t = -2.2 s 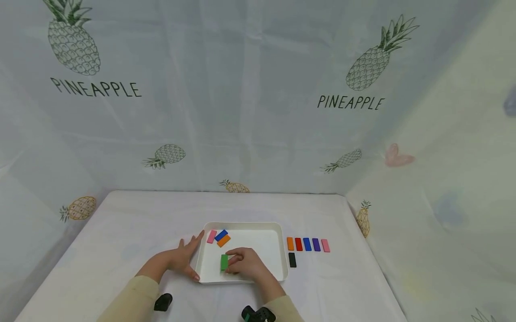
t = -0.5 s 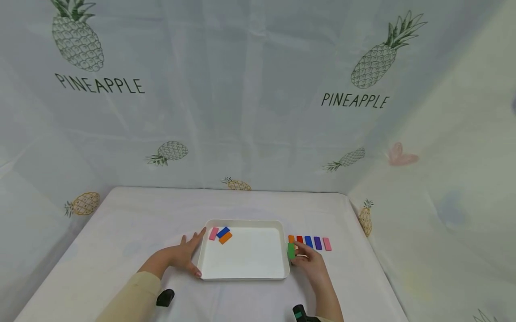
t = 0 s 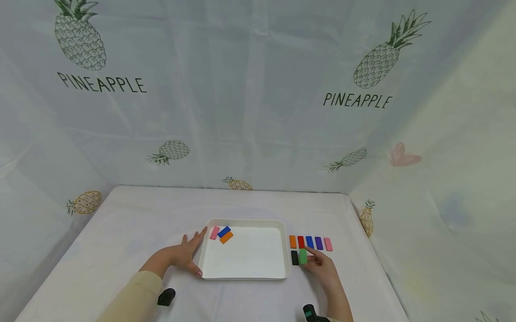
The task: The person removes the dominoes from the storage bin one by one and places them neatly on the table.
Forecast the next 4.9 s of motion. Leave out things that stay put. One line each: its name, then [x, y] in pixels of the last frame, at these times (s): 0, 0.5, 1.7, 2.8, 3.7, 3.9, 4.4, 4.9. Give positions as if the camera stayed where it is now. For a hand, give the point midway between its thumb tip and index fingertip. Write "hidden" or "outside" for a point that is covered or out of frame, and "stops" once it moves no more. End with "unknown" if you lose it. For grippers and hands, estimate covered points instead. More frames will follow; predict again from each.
right hand: [308, 260] [309, 262] [306, 263] [306, 261] [282, 255] [272, 254] [248, 254] [233, 253]

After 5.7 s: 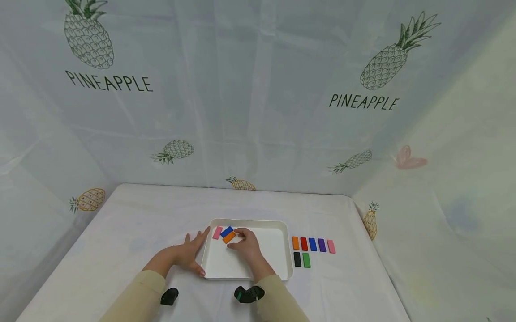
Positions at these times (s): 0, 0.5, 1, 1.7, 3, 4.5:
orange domino: [229, 238] [229, 238] [229, 238] [229, 242] [236, 249] [304, 248]
right hand: [230, 242] [229, 243] [229, 242] [229, 246] [234, 253] [304, 252]

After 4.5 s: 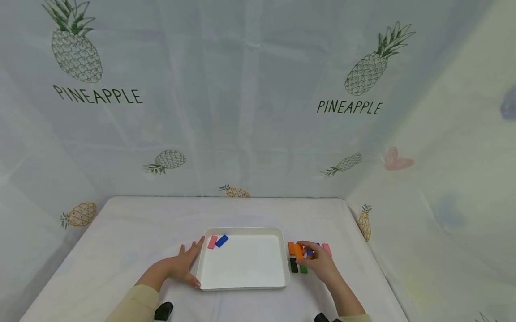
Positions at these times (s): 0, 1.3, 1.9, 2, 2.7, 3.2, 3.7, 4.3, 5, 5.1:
orange domino: [298, 252] [311, 264] stops
right hand: [299, 256] [315, 269] [315, 270] [315, 270] [315, 270] [306, 264] [285, 263] [259, 261] [233, 258] [230, 257]

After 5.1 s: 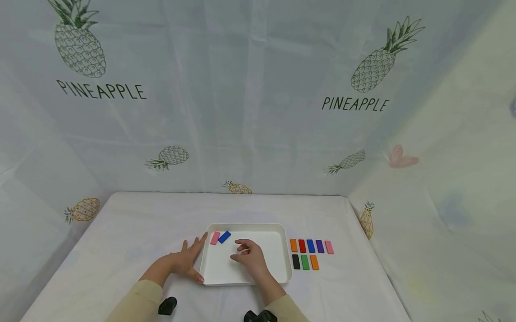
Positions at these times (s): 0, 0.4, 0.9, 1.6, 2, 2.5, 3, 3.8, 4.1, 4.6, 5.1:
pink domino: [215, 238] [215, 238] [215, 238] [215, 238] [215, 237] [217, 238] [217, 239] [229, 244] [237, 244] [255, 253] [284, 252]
right hand: [232, 254] [225, 250] [219, 243] [215, 242] [215, 242] [216, 244] [217, 244] [229, 246] [239, 245] [256, 254] [285, 254]

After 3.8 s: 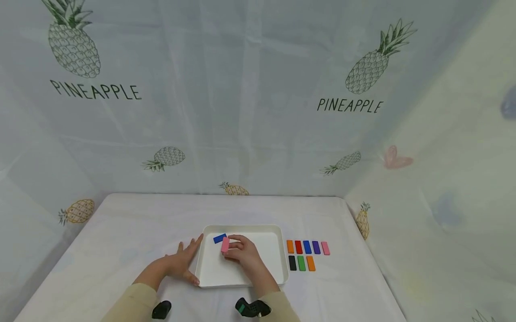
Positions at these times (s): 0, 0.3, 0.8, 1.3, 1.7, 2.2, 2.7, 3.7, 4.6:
pink domino: [225, 245] [233, 245] [251, 254] [280, 253] [299, 253] [314, 258] [319, 261] stops
right hand: [225, 248] [235, 247] [252, 255] [281, 255] [300, 256] [316, 262] [323, 265] stops

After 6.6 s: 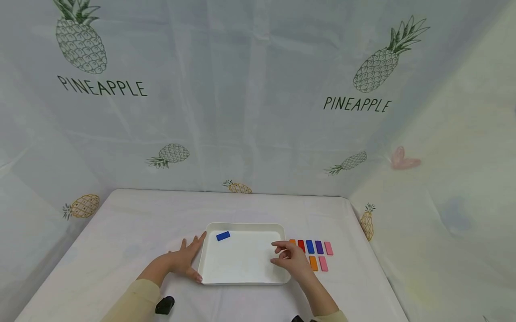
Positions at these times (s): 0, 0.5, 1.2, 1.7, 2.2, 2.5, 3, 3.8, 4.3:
right hand: [273, 256] [249, 254] [226, 254] [222, 249] stops

